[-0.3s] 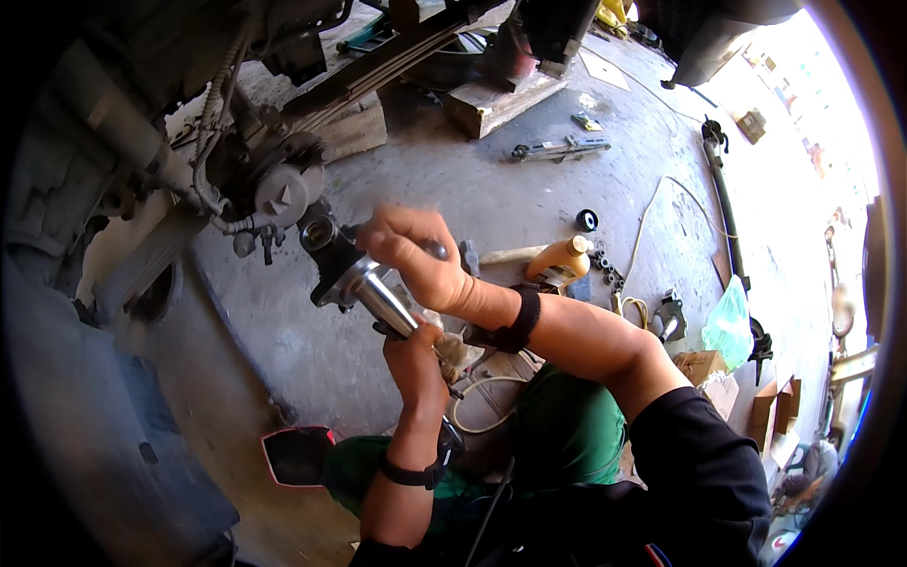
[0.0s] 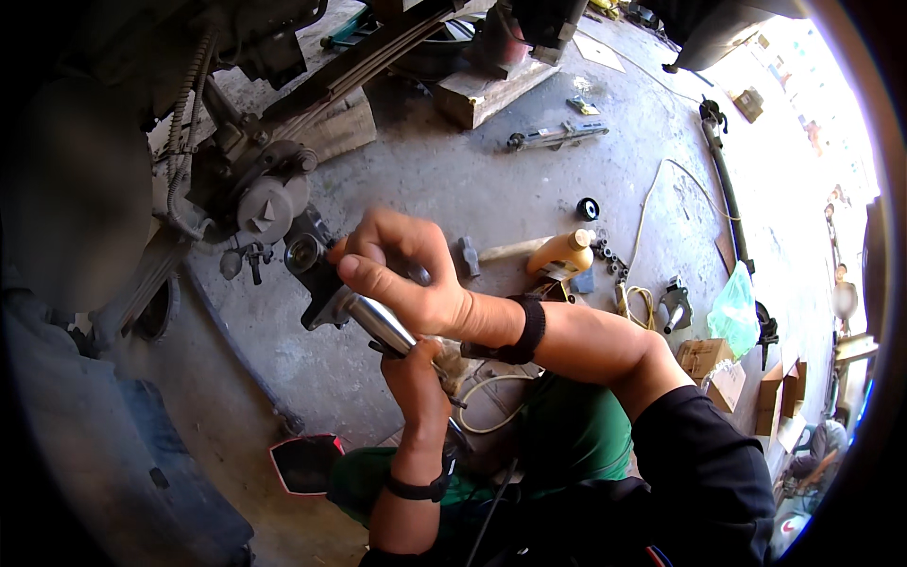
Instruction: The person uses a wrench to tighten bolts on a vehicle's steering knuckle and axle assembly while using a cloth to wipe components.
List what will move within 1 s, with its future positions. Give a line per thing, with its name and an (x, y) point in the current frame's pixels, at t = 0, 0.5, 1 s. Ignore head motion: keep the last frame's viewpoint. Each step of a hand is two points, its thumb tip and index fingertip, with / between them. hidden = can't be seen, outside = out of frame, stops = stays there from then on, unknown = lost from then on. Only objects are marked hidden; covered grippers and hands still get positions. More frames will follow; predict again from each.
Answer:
steering knuckle with shiny spindle: (337, 295) (337, 293) (364, 294)
left hand: (434, 345)/(423, 332) (421, 329)/(421, 315) (442, 343)/(444, 343)
right hand: (349, 271)/(378, 277) (358, 230)/(369, 283) (337, 212)/(366, 266)

